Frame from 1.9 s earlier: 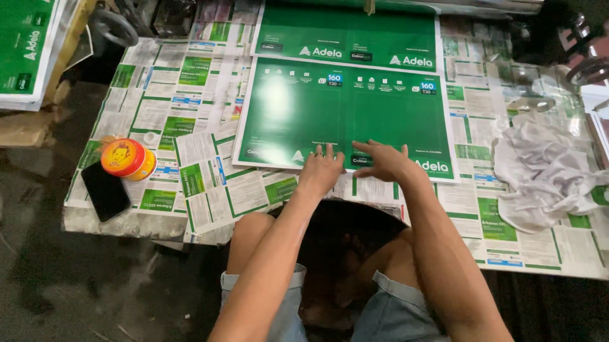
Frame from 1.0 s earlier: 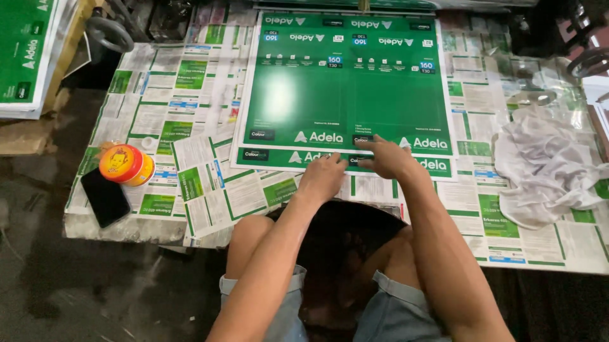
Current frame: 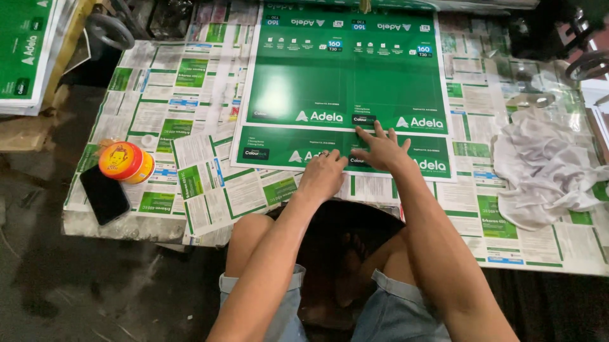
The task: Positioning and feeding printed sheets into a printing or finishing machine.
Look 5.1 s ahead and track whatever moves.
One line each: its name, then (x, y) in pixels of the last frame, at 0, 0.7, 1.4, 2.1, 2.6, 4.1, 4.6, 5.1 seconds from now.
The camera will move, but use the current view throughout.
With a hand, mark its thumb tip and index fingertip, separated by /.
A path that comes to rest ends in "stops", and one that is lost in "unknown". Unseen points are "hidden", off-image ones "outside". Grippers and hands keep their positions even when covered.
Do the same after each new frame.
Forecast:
green Adela printed sheet: (347, 62) (337, 56) (353, 19) (353, 19) (353, 19) hidden hidden hidden
green Adela printed sheet: (333, 143) (333, 143) (333, 143) (333, 143) (355, 124) (344, 87) (349, 70) (349, 64)
left hand: (341, 175)/(342, 166) (342, 173)/(343, 162) (337, 178)/(336, 153) (349, 211)/(343, 172) (338, 198)/(341, 184) (347, 202)/(345, 180) (341, 209)/(348, 180) (341, 211)/(347, 185)
right hand: (351, 155)/(357, 128) (348, 151)/(355, 125) (349, 143)/(359, 116) (365, 188)/(371, 156) (368, 201)/(369, 159) (368, 163)/(359, 148) (358, 168)/(361, 145) (352, 152)/(360, 130)

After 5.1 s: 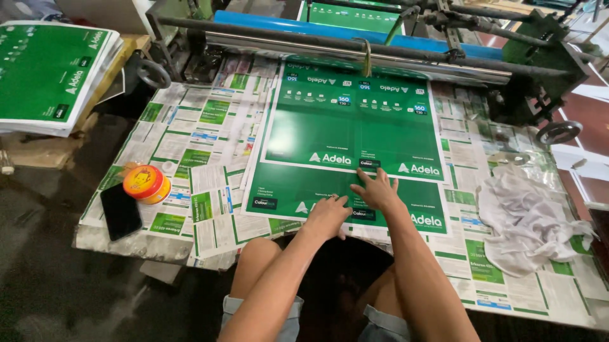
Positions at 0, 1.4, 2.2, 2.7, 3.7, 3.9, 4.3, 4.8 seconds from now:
green Adela printed sheet: (354, 114) (352, 88) hidden hidden hidden hidden hidden hidden
green Adela printed sheet: (338, 186) (342, 144) (348, 128) (350, 120) (352, 114) (351, 112) (366, 97) (366, 97)
left hand: (341, 238)/(347, 214) (354, 210)/(361, 195) (351, 232)/(347, 193) (351, 233)/(348, 194) (349, 230)/(347, 193) (344, 224)/(347, 196) (338, 211)/(341, 204) (334, 226)/(338, 225)
right hand: (352, 187)/(359, 169) (389, 175)/(378, 162) (363, 215)/(360, 186) (356, 209)/(357, 178) (350, 192)/(356, 172) (351, 188)/(357, 168) (352, 176)/(361, 158) (357, 217)/(363, 189)

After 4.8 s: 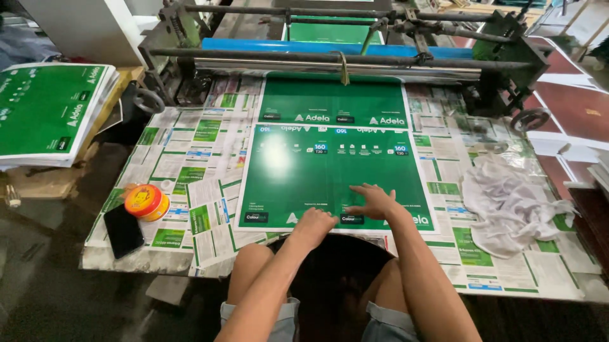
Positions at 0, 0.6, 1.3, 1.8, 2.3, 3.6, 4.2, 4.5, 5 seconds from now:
green Adela printed sheet: (333, 173) (336, 158) (333, 141) (333, 141) (333, 126) (325, 93) (325, 93) (325, 93) hidden
green Adela printed sheet: hidden hidden (331, 204) (331, 204) (331, 204) (324, 161) (332, 150) (336, 145) (330, 134)
left hand: (326, 224)/(329, 223) (330, 211)/(335, 207) (322, 232)/(330, 219) (330, 226)/(330, 224) (329, 224)/(328, 225) (323, 207)/(329, 204) (327, 224)/(329, 223) stops
right hand: (346, 214)/(350, 187) (355, 216)/(349, 206) (353, 198)/(346, 189) (344, 216)/(344, 195) (336, 195)/(340, 176) (340, 199)/(339, 185) (356, 207)/(348, 189) (354, 220)/(349, 198) (339, 201)/(343, 179)

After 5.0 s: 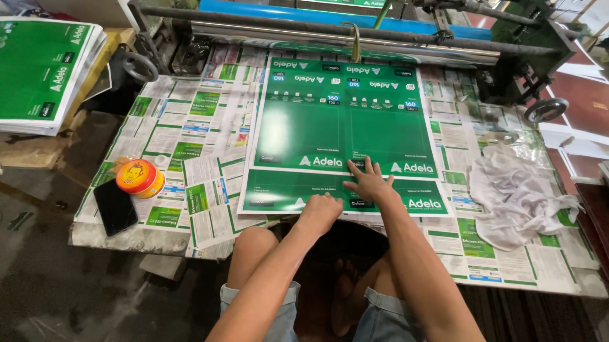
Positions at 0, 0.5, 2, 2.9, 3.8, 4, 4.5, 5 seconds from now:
green Adela printed sheet: (344, 114) (345, 106) (347, 65) (347, 65) hidden hidden hidden hidden
green Adela printed sheet: (341, 188) (341, 188) (347, 153) (344, 122) (347, 113) (347, 113) (346, 113) (345, 104)
left hand: (332, 207)/(333, 206) (333, 206)/(334, 205) (332, 203)/(332, 203) (339, 223)/(342, 204) stops
right hand: (344, 185)/(349, 162) (341, 183)/(349, 163) (351, 187)/(355, 170) (361, 180)/(355, 169) (354, 198)/(351, 170) (353, 198)/(350, 170) (347, 197)/(352, 171) (343, 178)/(350, 157)

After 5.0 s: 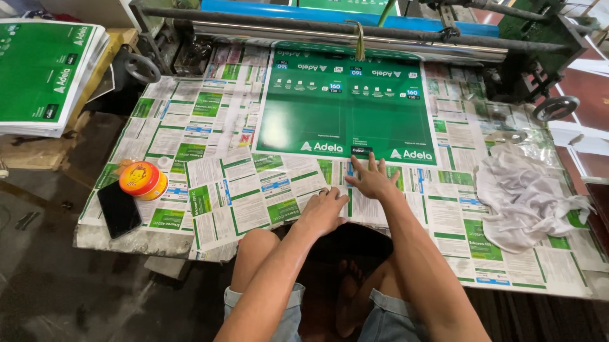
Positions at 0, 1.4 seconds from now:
green Adela printed sheet: (346, 103) (347, 86)
right hand: (345, 178)/(353, 157) (343, 158)/(352, 138)

